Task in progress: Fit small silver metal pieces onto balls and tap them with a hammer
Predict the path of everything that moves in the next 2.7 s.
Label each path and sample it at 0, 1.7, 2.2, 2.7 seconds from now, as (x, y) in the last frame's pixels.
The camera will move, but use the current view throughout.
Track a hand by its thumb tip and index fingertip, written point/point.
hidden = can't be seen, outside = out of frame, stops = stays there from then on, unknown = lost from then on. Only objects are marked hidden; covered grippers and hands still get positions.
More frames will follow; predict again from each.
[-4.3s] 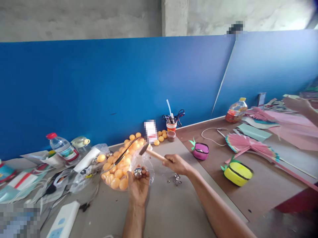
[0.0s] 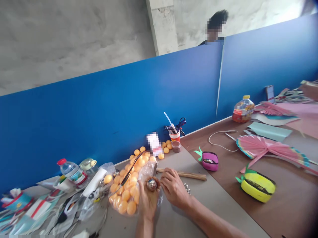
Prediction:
right hand: (163, 181)/(160, 186) (152, 176)/(145, 183) (150, 178)/(149, 177) (150, 183)/(148, 180)

